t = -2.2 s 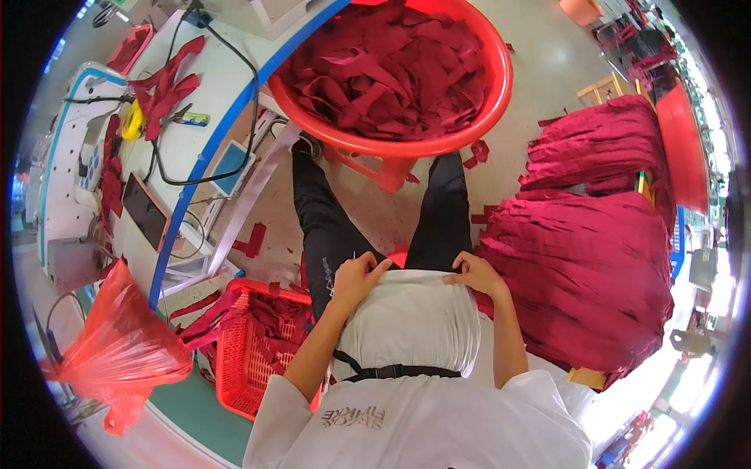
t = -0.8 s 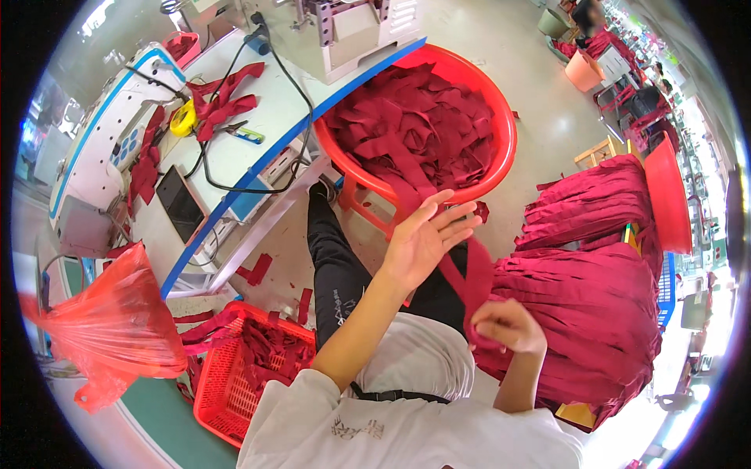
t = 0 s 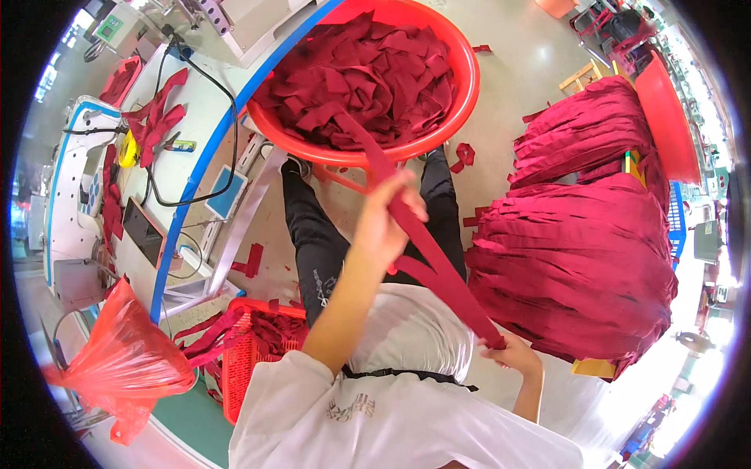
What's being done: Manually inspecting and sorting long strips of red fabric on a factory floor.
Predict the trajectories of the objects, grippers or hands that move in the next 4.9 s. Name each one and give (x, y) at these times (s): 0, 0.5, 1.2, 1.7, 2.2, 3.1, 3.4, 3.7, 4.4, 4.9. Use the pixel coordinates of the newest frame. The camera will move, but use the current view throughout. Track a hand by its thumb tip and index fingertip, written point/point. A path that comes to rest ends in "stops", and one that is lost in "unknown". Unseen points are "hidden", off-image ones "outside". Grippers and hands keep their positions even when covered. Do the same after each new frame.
bunch of red fabric strips: (425, 244) (419, 278) (384, 312) (379, 307) (388, 346) (259, 327) (293, 324) (315, 315) (363, 318) (364, 298)
red fabric strip: hidden hidden hidden hidden hidden hidden hidden hidden (306, 233) (432, 244)
left hand: (402, 173)/(411, 177) (353, 168)/(365, 169) (346, 201)/(346, 196) (349, 238)/(374, 235) outside (157, 268)/(176, 285) (208, 233)/(229, 247) (232, 217)/(251, 229) (312, 183)/(369, 189) (301, 190)/(312, 213)
right hand: (482, 352)/(483, 349) (547, 416)/(540, 423) (495, 335)/(494, 332) (369, 277)/(372, 273) (404, 322)/(387, 301) (348, 172)/(346, 162) (347, 114)/(344, 101) (342, 107)/(346, 98) (414, 283)/(347, 290) (492, 294)/(488, 297)

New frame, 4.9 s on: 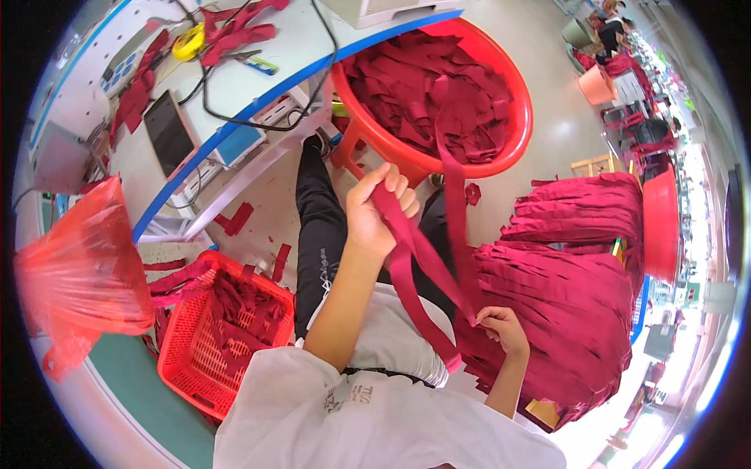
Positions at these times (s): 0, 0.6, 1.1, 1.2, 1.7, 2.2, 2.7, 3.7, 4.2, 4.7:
bunch of red fabric strips: (405, 287) (411, 301) (408, 320) (409, 318) (403, 265) (409, 272) (390, 272) (423, 289) (409, 282) (417, 264)
red fabric strip: (462, 258) (464, 268) (446, 242) (436, 241) hidden hidden hidden hidden hidden hidden
red fabric strip: hidden hidden hidden hidden hidden hidden hidden (436, 159) (435, 182) (465, 213)
left hand: (381, 164)/(383, 190) (439, 175)/(447, 204) (435, 175)/(452, 202) (412, 164)/(439, 193) (327, 148)/(330, 184) (338, 155)/(340, 189) (312, 167)/(320, 196) (382, 216)/(430, 188) (411, 168)/(432, 186) (390, 165)/(395, 200)
right hand: (483, 321)/(479, 323) (464, 295)/(463, 285) (436, 263)/(432, 256) (428, 282)/(428, 275) (461, 372)/(462, 371) (490, 206)/(491, 203) (451, 118)/(461, 107) (456, 234)/(433, 216) (441, 234)/(452, 237) (447, 271)/(451, 256)

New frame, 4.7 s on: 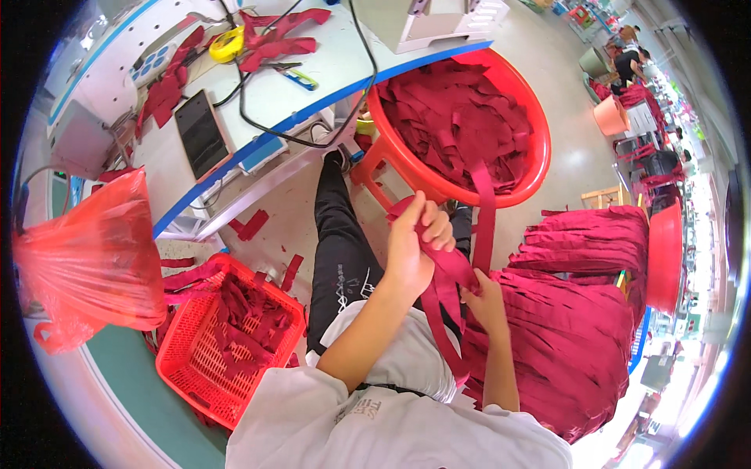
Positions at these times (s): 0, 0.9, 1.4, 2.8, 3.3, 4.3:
bunch of red fabric strips: (439, 287) (436, 282) (436, 298) (417, 277) (409, 271) (455, 321)
left hand: (420, 192)/(423, 225) (403, 176)/(397, 204) (416, 188)/(415, 210) (369, 186)/(372, 212) (362, 186)/(365, 206) (492, 286)/(494, 248)
right hand: (460, 295)/(465, 281) (606, 310)/(599, 310) (629, 374)/(626, 373) (502, 93)/(484, 82) (424, 115)/(422, 114) (522, 271)/(482, 246)

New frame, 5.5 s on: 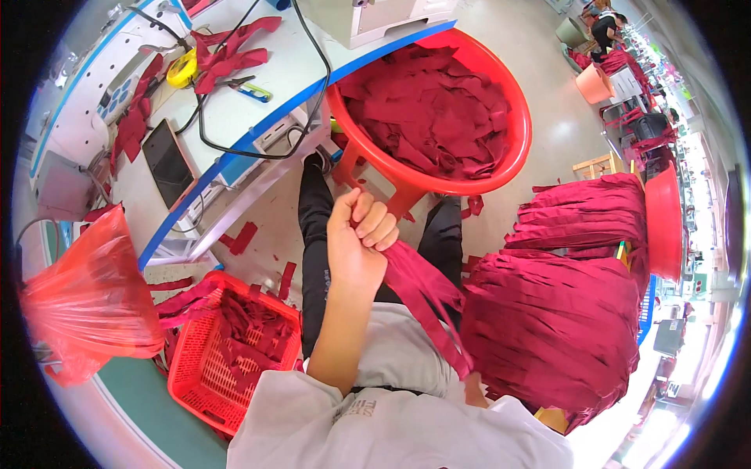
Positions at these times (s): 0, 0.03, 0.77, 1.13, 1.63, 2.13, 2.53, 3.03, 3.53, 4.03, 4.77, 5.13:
bunch of red fabric strips: (413, 279) (414, 277) (412, 279) (409, 284) (409, 281) (407, 281) (406, 282) (411, 283) (423, 295) (419, 285) (428, 283) (430, 280)
red fabric strip: hidden hidden hidden hidden hidden hidden hidden (487, 228) (419, 192) (425, 195) (430, 191) (432, 189)
left hand: (361, 190)/(356, 221) (359, 190)/(355, 220) (343, 193)/(353, 217) stops
right hand: (474, 338)/(478, 339) (473, 339)/(477, 339) (446, 141)/(441, 136) (400, 116)/(409, 107) (415, 110)/(411, 105) (393, 125)/(387, 122) (448, 119)/(430, 105) (595, 303)/(568, 262) (454, 267)/(435, 201) (456, 243)/(463, 250) (452, 245)/(455, 254) (452, 247)/(455, 253)

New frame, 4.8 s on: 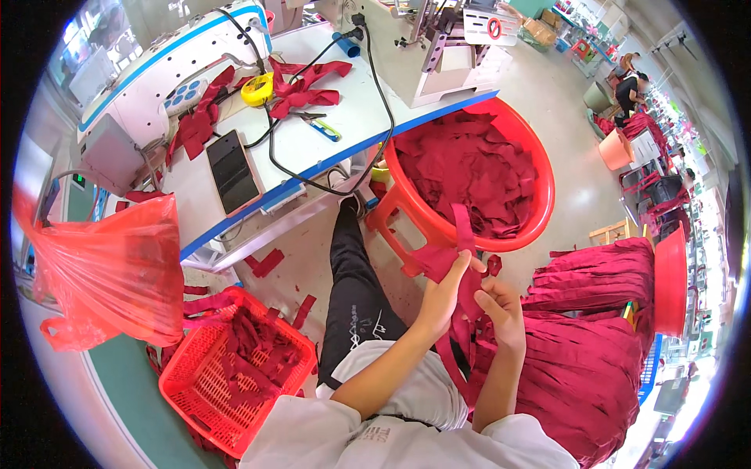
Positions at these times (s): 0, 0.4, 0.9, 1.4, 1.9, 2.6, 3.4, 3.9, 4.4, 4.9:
bunch of red fabric strips: (455, 322) (457, 320) (445, 305) (439, 306) (439, 306) (432, 308) (466, 315) (457, 308) stops
red fabric strip: (466, 244) (467, 242) (483, 267) hidden hidden hidden hidden hidden hidden hidden
red fabric strip: hidden hidden hidden hidden hidden (524, 184) (490, 261) (476, 328) (482, 335) (467, 315)
left hand: (463, 253)/(476, 267) (463, 255)/(476, 269) (402, 238)/(409, 264) (373, 228)/(379, 252) (378, 226)/(384, 249) (378, 228)/(384, 247) (439, 241)/(480, 267) (440, 244)/(441, 263) (456, 251)/(455, 258) (467, 255)/(468, 266)
right hand: (478, 292)/(479, 301) (478, 294)/(480, 299) (462, 329)/(470, 316) (459, 420)/(462, 421) (537, 241)/(537, 239) (521, 191)/(519, 189) (526, 297)/(507, 272) (498, 363)/(484, 357) (505, 376)/(504, 377) (481, 336)/(483, 320)

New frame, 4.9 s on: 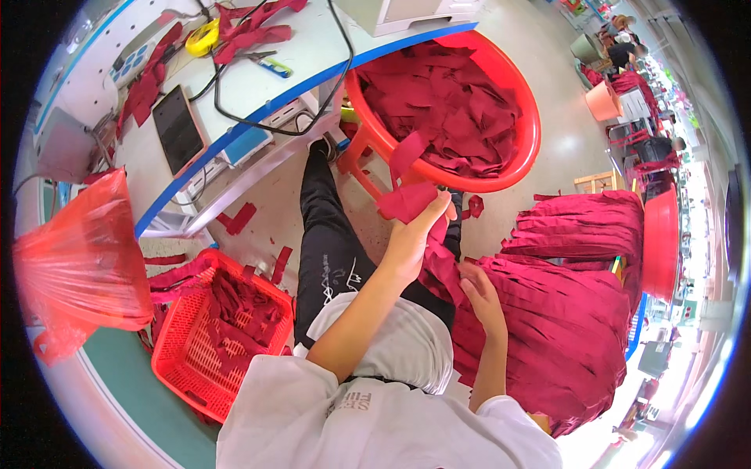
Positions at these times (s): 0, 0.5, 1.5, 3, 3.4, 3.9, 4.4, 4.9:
bunch of red fabric strips: (437, 264) (430, 259) (449, 267) (441, 257) (426, 259) (429, 256) (418, 254) (431, 264)
red fabric strip: (446, 264) (443, 241) (464, 214) (437, 216) (446, 234) hidden hidden hidden
left hand: (442, 197)/(444, 210) (435, 194)/(437, 203) (485, 241)/(485, 237) (470, 228)/(479, 217) (426, 191)/(460, 209) (377, 178)/(381, 204) (362, 180)/(366, 204) (371, 182)/(376, 206)
right hand: (462, 285)/(464, 268) (464, 280)/(462, 276) (479, 214)/(463, 207) (455, 216)/(443, 194) (464, 253)/(457, 251) (471, 328)/(472, 322) (461, 324)/(463, 321) (420, 145)/(419, 145)

